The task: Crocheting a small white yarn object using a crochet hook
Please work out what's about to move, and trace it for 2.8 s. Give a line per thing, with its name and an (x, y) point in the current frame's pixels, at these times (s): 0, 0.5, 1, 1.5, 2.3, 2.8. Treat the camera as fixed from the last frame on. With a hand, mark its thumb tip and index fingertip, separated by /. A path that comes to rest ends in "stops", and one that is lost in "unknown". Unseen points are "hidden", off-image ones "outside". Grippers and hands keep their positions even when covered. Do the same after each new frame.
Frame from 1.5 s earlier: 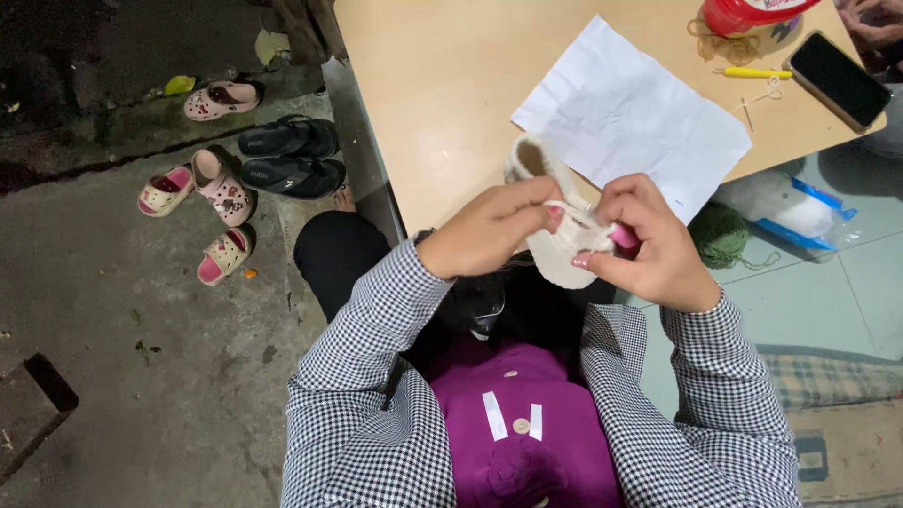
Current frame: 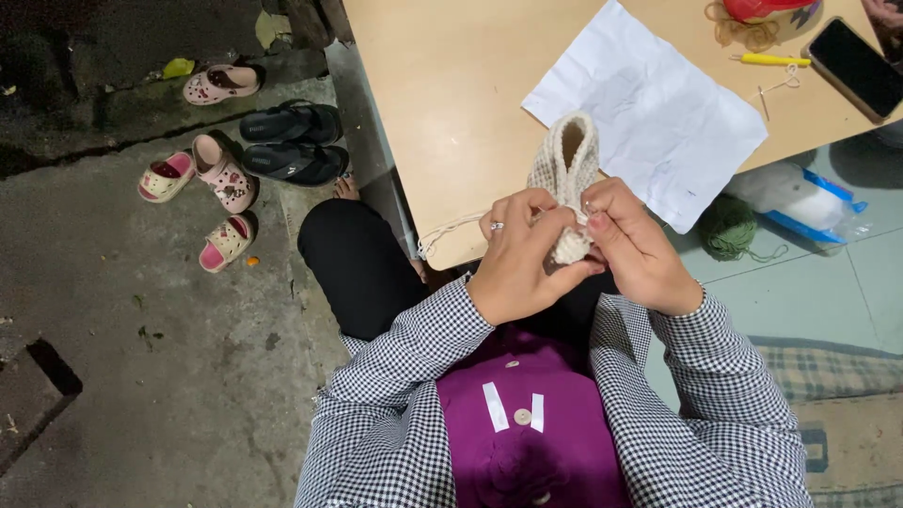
cream-white crocheted pouch: (564, 192) (562, 193) (552, 207) (561, 241) (523, 213) (524, 219)
pink-handled crochet hook: (594, 226) (597, 248) (589, 219) (603, 188) (595, 161) (586, 176)
left hand: (593, 269)/(574, 229) (564, 269)/(558, 241) (575, 259)/(556, 214) (565, 219)/(542, 148) (522, 110)/(538, 107) (536, 183)/(543, 154)
right hand: (596, 211)/(589, 227) (600, 199)/(578, 222) (588, 218)/(573, 192) (597, 192)/(594, 164) (571, 187)/(571, 153) (563, 201)/(564, 162)

